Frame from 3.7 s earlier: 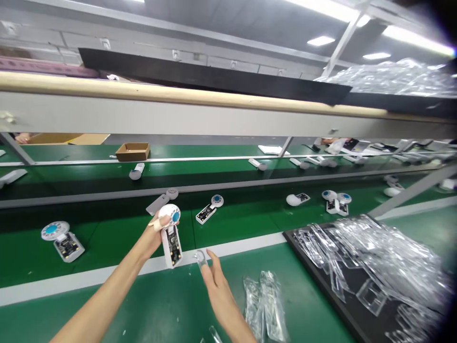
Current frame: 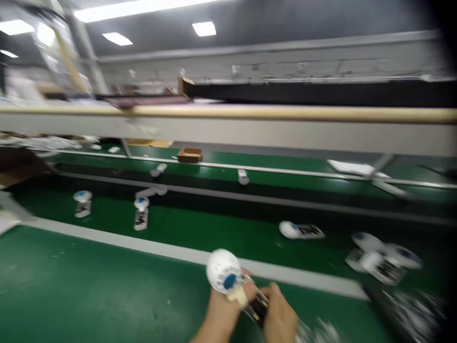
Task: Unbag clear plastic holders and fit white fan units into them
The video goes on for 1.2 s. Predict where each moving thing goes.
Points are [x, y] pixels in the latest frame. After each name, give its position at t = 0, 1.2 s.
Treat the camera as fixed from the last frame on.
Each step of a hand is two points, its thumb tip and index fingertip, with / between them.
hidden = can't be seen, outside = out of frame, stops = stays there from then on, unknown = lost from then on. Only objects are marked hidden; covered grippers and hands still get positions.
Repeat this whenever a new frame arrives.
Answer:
white fan unit: [234, 282] [229, 229]
clear plastic holder: [256, 301] [227, 237]
left hand: [257, 291]/[248, 279] outside
right hand: [271, 284]/[256, 299] outside

